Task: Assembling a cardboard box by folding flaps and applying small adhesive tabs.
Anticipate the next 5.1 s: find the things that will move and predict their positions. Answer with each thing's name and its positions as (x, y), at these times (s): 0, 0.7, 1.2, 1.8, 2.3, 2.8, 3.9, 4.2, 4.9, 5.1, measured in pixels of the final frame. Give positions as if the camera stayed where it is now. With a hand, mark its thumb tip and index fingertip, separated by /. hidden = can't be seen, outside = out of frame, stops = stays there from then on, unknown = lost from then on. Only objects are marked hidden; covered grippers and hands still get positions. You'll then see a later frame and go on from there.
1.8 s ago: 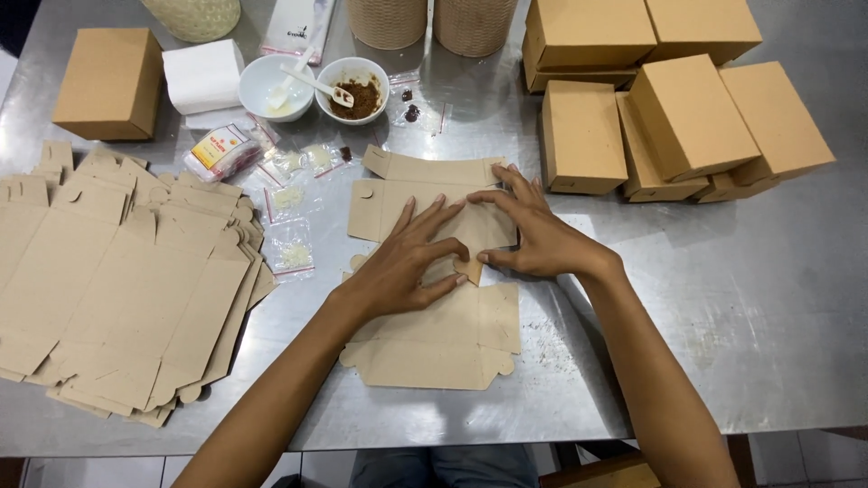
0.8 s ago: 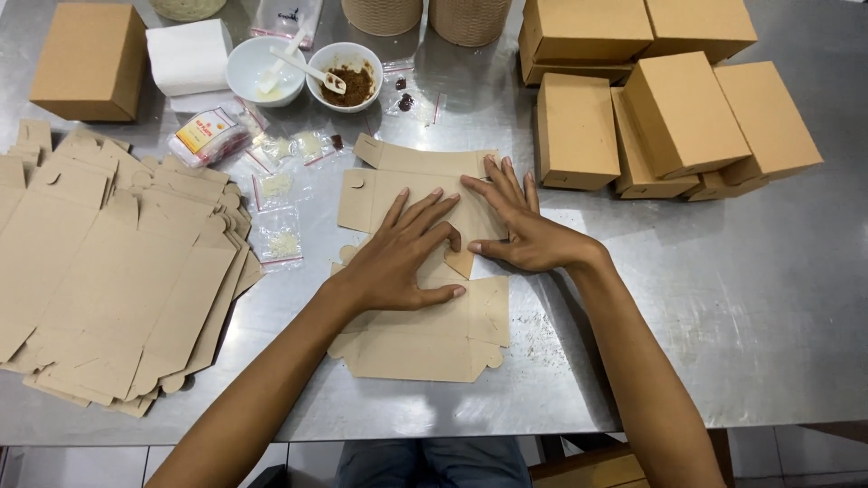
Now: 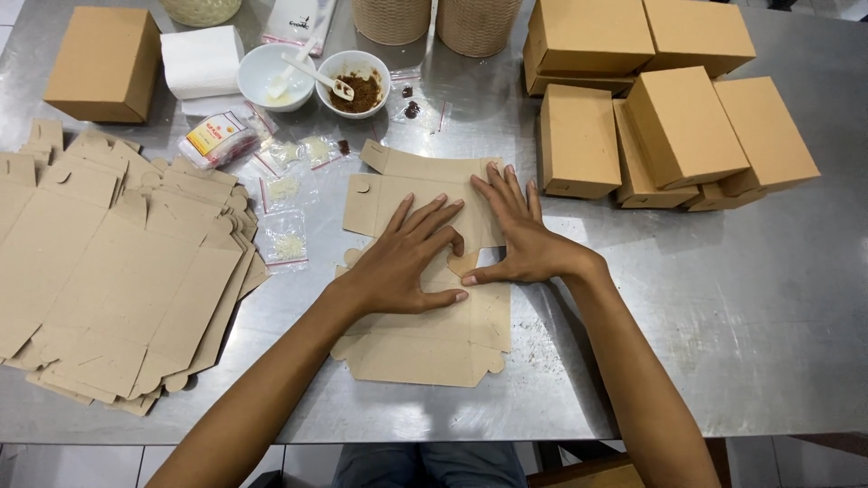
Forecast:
flat die-cut cardboard box blank: (426, 266) (423, 271) (419, 270) (411, 274) (417, 273) (423, 268) stops
left hand: (464, 302)/(460, 253) (395, 240)/(402, 197) (337, 273)/(344, 255) (345, 285)/(369, 254) (366, 261)/(377, 248) (367, 245)/(364, 226) (362, 258)/(367, 230) (364, 246)/(367, 227) (363, 263)/(367, 227) (365, 268)/(369, 229)
right hand: (463, 287)/(468, 178) (479, 261)/(471, 176) (464, 265)/(416, 215) (451, 252)/(390, 248) (432, 271)/(388, 265) (417, 273)/(386, 263) stops

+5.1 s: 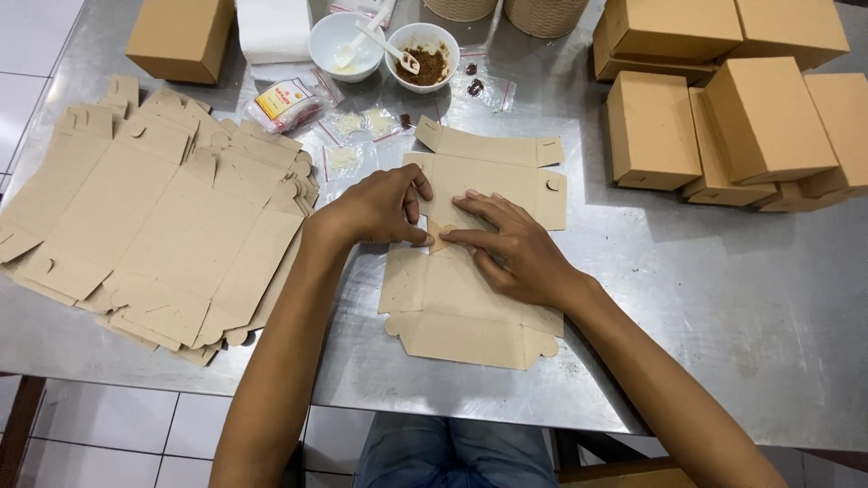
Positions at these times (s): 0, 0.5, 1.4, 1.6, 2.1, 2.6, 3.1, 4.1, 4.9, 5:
flat die-cut cardboard box blank: (476, 245) (475, 246) (480, 248) (501, 235) (506, 177) (476, 233) (476, 238) stops
left hand: (419, 241)/(423, 203) (420, 251)/(426, 204) (420, 239)/(428, 222) (423, 223)/(434, 201) (436, 189)/(436, 151) (425, 226)/(409, 188) (420, 226)/(402, 125) (458, 258)/(500, 237) stops
right hand: (477, 246)/(444, 237) (474, 245)/(443, 228) (546, 255)/(533, 242) (574, 230)/(574, 212) (581, 191)/(581, 169) (541, 231)/(539, 224) (552, 237)/(534, 238) (524, 241)/(534, 228) (528, 219)/(539, 207) (529, 214)/(539, 204)

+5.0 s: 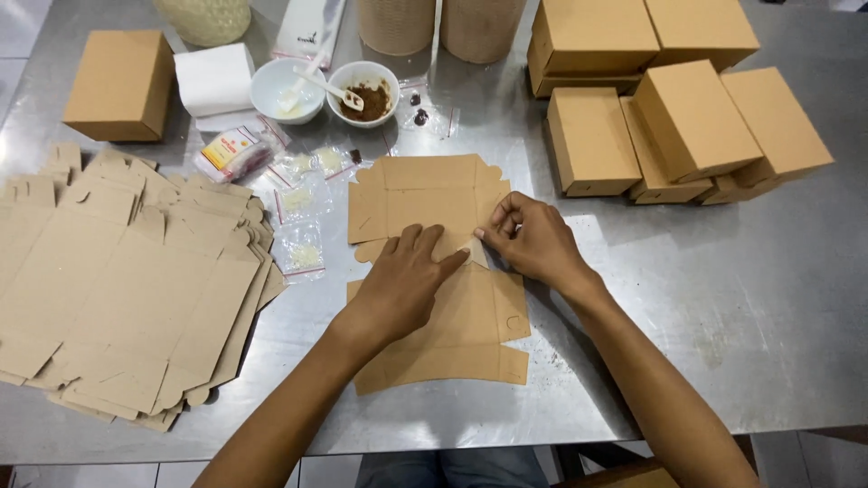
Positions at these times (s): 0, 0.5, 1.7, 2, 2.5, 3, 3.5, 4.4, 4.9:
left hand: (421, 289)/(460, 257) (428, 279)/(457, 256) (361, 275)/(355, 246) (366, 274)/(355, 241) (368, 265)/(358, 241) (361, 259)/(357, 244) (358, 265)/(348, 245) (363, 270)/(354, 257) (379, 275)/(369, 255)
right hand: (485, 233)/(495, 222) (482, 240)/(491, 230) (474, 241)/(442, 233) (474, 246)/(432, 234) (464, 249)/(432, 233) stops

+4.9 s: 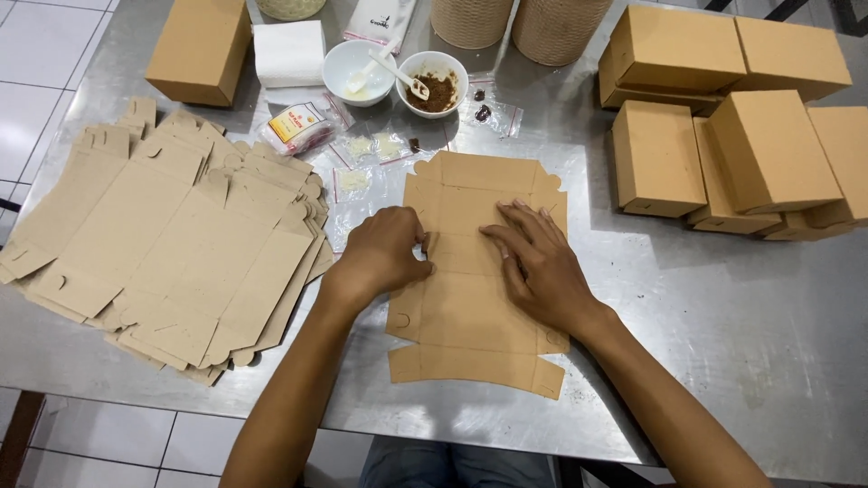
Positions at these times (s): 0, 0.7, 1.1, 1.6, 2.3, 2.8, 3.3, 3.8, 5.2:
left hand: (425, 266)/(417, 245) (429, 253)/(434, 244) (433, 236)/(430, 226) (425, 257)/(428, 229) (426, 257)/(429, 228) (429, 240)/(428, 222) (426, 254)/(428, 224) (424, 262)/(427, 228) (429, 253)/(433, 229)
right hand: (509, 252)/(483, 230) (477, 283)/(453, 263) (475, 282)/(453, 260) (475, 280)/(453, 259) (476, 280)/(453, 261) (477, 281)/(454, 259) (477, 281)/(455, 260) (478, 283)/(457, 261) (509, 261)/(490, 237)

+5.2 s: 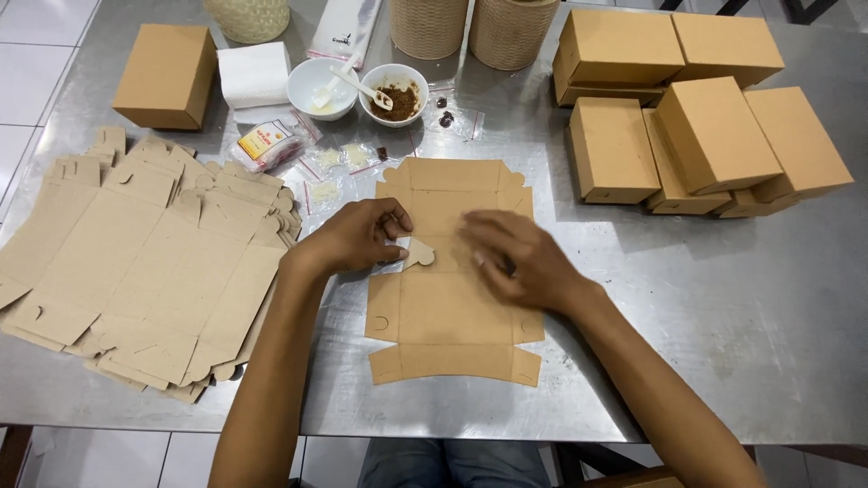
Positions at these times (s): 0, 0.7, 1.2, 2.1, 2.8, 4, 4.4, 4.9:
flat die-cut cardboard box blank: (454, 264) (459, 269) (420, 239) (455, 202) (461, 224) stops
left hand: (402, 254)/(405, 232) (400, 248)/(416, 229) (399, 196)/(390, 178) (399, 207)/(392, 191) (484, 267)/(494, 237) stops
right hand: (477, 255)/(458, 234) (513, 260)/(519, 255) (509, 249)/(496, 235) (524, 240)/(522, 248) (501, 287)/(501, 197) (501, 243)/(506, 184) (501, 247)/(507, 189) (498, 294)/(507, 192)

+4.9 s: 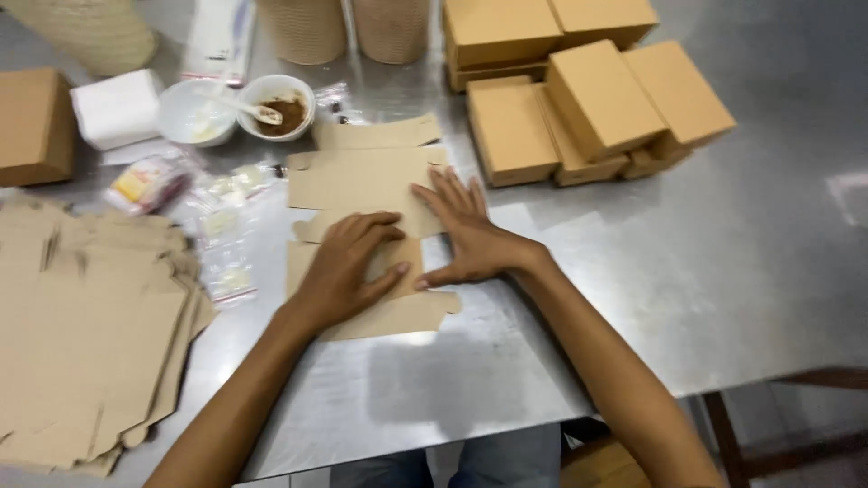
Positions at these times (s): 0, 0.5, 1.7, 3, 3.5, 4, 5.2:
left hand: (400, 267)/(403, 236) (400, 268)/(402, 239) (287, 301)/(281, 245) (327, 284)/(345, 222) (320, 253)/(325, 218) (323, 252)/(318, 223) (320, 290)/(313, 260)
right hand: (417, 297)/(412, 189) (417, 288)/(406, 188) (418, 258)/(409, 185) (421, 237)/(388, 207) (403, 260)/(352, 261) stops

